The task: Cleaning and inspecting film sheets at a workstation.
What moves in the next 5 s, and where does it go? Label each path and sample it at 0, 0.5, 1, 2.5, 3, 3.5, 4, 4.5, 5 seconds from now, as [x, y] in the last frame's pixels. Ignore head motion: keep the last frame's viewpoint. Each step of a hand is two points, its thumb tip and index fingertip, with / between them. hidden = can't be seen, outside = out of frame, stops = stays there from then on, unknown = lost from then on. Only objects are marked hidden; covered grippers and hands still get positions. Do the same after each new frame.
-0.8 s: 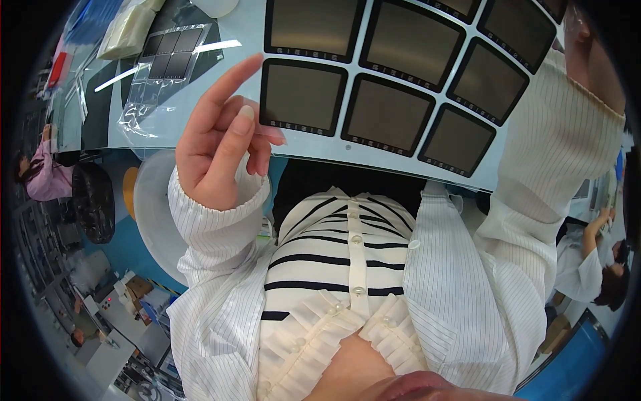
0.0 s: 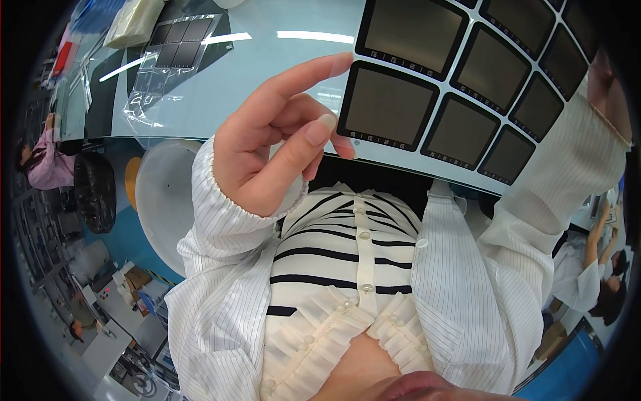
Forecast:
clear film sheet with grid of black panels: [486, 65] [502, 68] [459, 83] [470, 48] [459, 53] [414, 81] [401, 107] [398, 113] [411, 117]
small black film panel: [388, 105] [407, 114] [381, 163] [113, 169] hidden hidden hidden hidden hidden
left hand: [319, 124]/[325, 61] [335, 138]/[348, 69] [356, 171]/[361, 169] [114, 178]/[114, 182] [144, 145]/[138, 145] [247, 119]/[285, 88] [287, 153]/[309, 121] [288, 164]/[296, 119] [302, 185]/[301, 121]

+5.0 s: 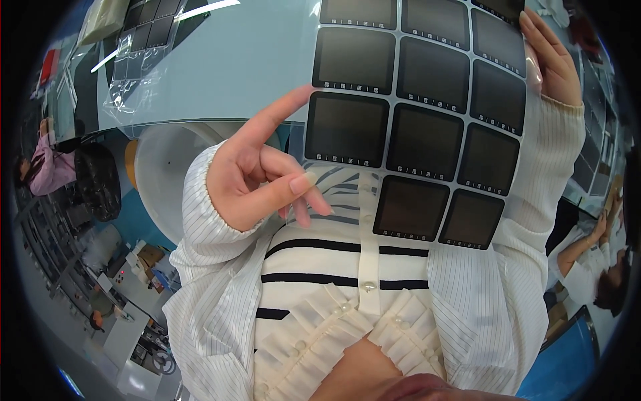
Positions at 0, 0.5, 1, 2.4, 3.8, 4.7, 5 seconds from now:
clear film sheet with grid of black panels: [431, 85] [433, 88] [410, 69] [395, 33] stops
crinkled clear film sheet with a few black panels: [143, 50] [143, 50] [143, 50] [156, 54] [232, 126] [124, 64] [126, 69]
small black film panel: hidden hidden hidden hidden outside [374, 118] [337, 114]
left hand: [295, 176]/[292, 94] [304, 184]/[302, 101] [303, 147]/[302, 83] [125, 68]/[115, 78] [143, 51]/[238, 68] [102, 85]/[103, 81] [94, 93]/[77, 108]
right hand: [528, 21]/[512, 10] [535, 33]/[519, 14] [500, 13]/[487, 3] [535, 36]/[540, 19] [330, 58]/outside [375, 145]/[383, 81] [348, 138]/[353, 112]

